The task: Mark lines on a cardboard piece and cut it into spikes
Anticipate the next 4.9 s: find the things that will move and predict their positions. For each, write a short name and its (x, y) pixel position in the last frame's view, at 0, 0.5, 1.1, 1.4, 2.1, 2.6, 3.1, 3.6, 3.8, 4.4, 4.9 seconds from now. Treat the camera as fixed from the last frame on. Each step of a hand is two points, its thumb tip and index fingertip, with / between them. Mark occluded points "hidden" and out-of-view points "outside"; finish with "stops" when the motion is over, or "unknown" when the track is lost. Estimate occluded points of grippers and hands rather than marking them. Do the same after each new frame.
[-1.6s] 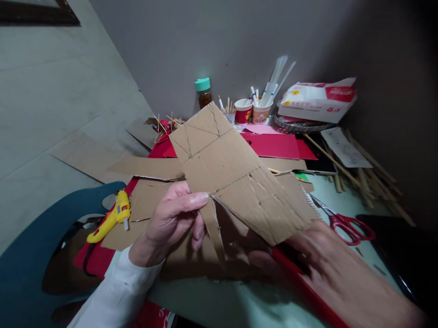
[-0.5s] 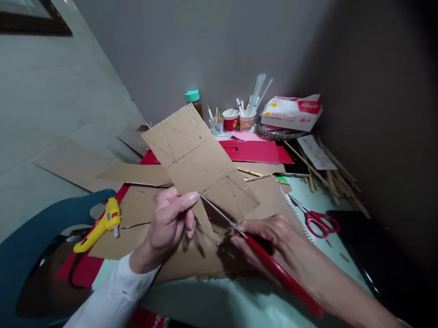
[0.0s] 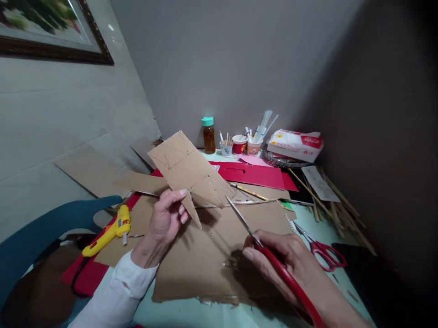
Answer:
marked cardboard piece: (190, 173) (216, 197) (220, 208) (211, 208) (212, 207) (195, 184) (195, 186) (193, 187) (191, 187) (189, 189) (190, 191)
large red-handled scissors: (264, 250) (275, 231) (283, 225) (279, 226) (271, 227) (278, 230) (266, 252) (268, 253) (267, 250) (265, 250) (265, 256)
left hand: (190, 191)/(180, 206) (220, 217)/(213, 217) (232, 227)/(230, 259) (238, 238)/(247, 239) (233, 228)/(239, 242) (227, 203)/(231, 211) (222, 206)/(223, 211) (214, 227)/(215, 217) (220, 218)/(226, 218) (221, 229)/(234, 223) (218, 237)/(230, 219)
right hand: (244, 245)/(260, 271) (249, 232)/(249, 225) (254, 227)/(260, 222) unknown

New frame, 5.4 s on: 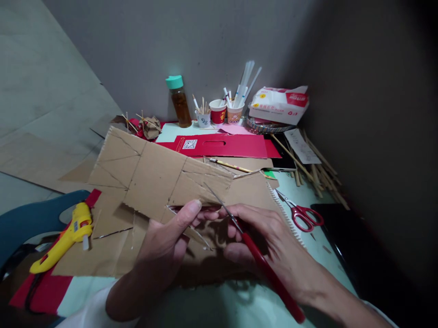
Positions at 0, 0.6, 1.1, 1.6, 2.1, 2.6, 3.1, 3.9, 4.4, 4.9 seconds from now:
large red-handled scissors: (246, 239) (247, 234) (246, 234) (243, 234) (245, 234) (236, 228) (242, 232) (244, 238) (247, 242) (241, 241)
left hand: (197, 224)/(207, 202) (201, 198)/(207, 204) (196, 195)/(198, 194) (181, 188)/(176, 177) (188, 190)/(187, 178) (183, 188)/(177, 178) (185, 193)/(176, 187) unknown
right hand: (213, 245)/(221, 236) (220, 235)/(229, 239) (229, 226)/(243, 244) (218, 240)/(234, 247) (217, 240)/(235, 246) (221, 223)/(238, 238) (220, 238)/(240, 244) (216, 255)/(245, 250) (218, 259)/(234, 250) (211, 249)/(236, 249)

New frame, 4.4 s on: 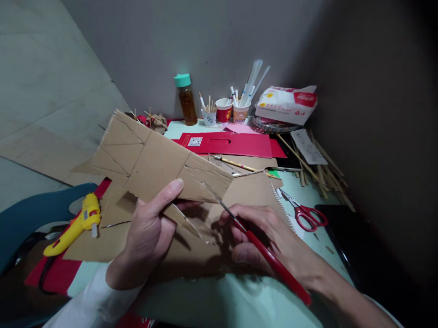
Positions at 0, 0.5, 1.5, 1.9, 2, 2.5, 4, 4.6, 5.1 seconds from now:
marked cardboard piece: (160, 165) (165, 168) (153, 168) (160, 171) (161, 171) (159, 171) (171, 179) stops
large red-handled scissors: (249, 235) (244, 234) (238, 232) (241, 242) (241, 241) (233, 232) (237, 229) (232, 228) (238, 226)
left hand: (182, 178)/(178, 165) (191, 184)/(192, 177) (187, 188)/(182, 181) (192, 196)/(189, 180) (193, 195)/(189, 176) (193, 190)/(190, 187) (186, 183)/(173, 163) (186, 185)/(171, 163) (189, 186)/(179, 166)
right hand: (221, 249)/(236, 242) (214, 239)/(239, 242) (216, 231)/(232, 239) (213, 242)/(243, 250) (213, 240)/(243, 250) (216, 223)/(236, 244) (210, 230)/(236, 234) (210, 222)/(230, 234) (213, 225)/(224, 233)

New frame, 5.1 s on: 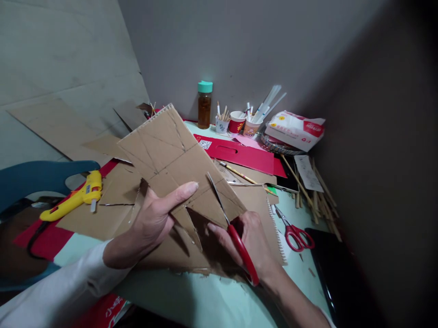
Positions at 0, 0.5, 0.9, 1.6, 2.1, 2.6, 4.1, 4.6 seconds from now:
marked cardboard piece: (181, 171) (183, 170) (183, 170) (164, 157) (205, 171) (191, 145) (186, 143) (189, 141)
large red-handled scissors: (231, 230) (228, 227) (231, 230) (255, 224) (253, 216) (252, 212) (238, 227) (236, 230)
left hand: (198, 181)/(190, 162) (197, 180)/(187, 157) (189, 171)/(183, 159) (169, 156)/(167, 145) (200, 181)/(204, 178) (200, 183)/(187, 182) (198, 184)/(181, 189) (199, 187)/(182, 188)
right hand: (208, 224)/(217, 233) (215, 227)/(218, 235) (210, 225)/(227, 238) (229, 217)/(232, 222) (223, 219)/(231, 211) (231, 212)/(233, 209) (215, 230)/(214, 220) (210, 230)/(212, 221)

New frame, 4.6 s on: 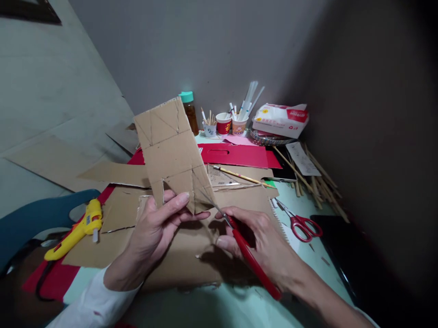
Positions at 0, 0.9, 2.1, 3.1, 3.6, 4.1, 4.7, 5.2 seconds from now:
marked cardboard piece: (173, 155) (164, 151) (164, 164) (158, 164) (169, 170) (166, 171) (174, 175) (171, 175)
large red-handled scissors: (237, 233) (226, 220) (230, 231) (226, 226) (229, 230) (224, 223) (231, 229) (223, 221)
left hand: (191, 198)/(175, 202) (186, 191)/(167, 196) (183, 189)/(177, 190) (181, 188)/(176, 189) (188, 195)/(185, 177) (184, 194)/(180, 176) (190, 201)/(188, 182) (187, 196)/(182, 181)
right hand: (211, 239)/(213, 229) (211, 220)/(225, 230) (207, 241)/(216, 235) (210, 224)/(219, 234) (204, 231)/(222, 230) (212, 224)/(222, 230) (221, 235)/(220, 227) (217, 230)/(218, 230)

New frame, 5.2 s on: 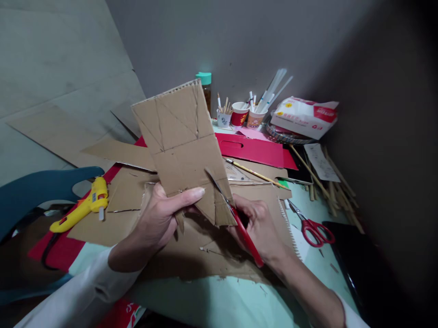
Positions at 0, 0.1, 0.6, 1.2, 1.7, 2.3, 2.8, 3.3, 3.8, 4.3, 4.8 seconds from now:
marked cardboard piece: (188, 161) (184, 162) (187, 168) (186, 168) (187, 167) (167, 155) (184, 166) (151, 154) (170, 160) (201, 178) (224, 158)
large red-handled scissors: (235, 216) (234, 215) (235, 216) (231, 214) (234, 218) (267, 200) (269, 203) (275, 198) (312, 196) (256, 214) (277, 199)
small triangular cardboard scrap: hidden hidden hidden hidden hidden (216, 181) (233, 197) (242, 187) hidden hidden hidden
left hand: (204, 186)/(197, 170) (200, 181)/(192, 172) (205, 183)/(197, 165) (201, 180)/(191, 162) (198, 179)/(192, 167) (182, 164)/(176, 152) (200, 177)/(192, 158) (172, 162)/(171, 147) (177, 170)/(180, 152) (207, 189)/(208, 175) (213, 189)/(213, 199)
right hand: (228, 225)/(229, 224) (230, 226)/(229, 224) (223, 215)/(231, 224) (223, 216)/(218, 217) (227, 224)/(223, 228) (238, 203)/(238, 194) (237, 205)/(246, 192) (246, 196)/(254, 189) (287, 178)/(296, 173) (229, 222)/(236, 209) (246, 202)/(254, 189)

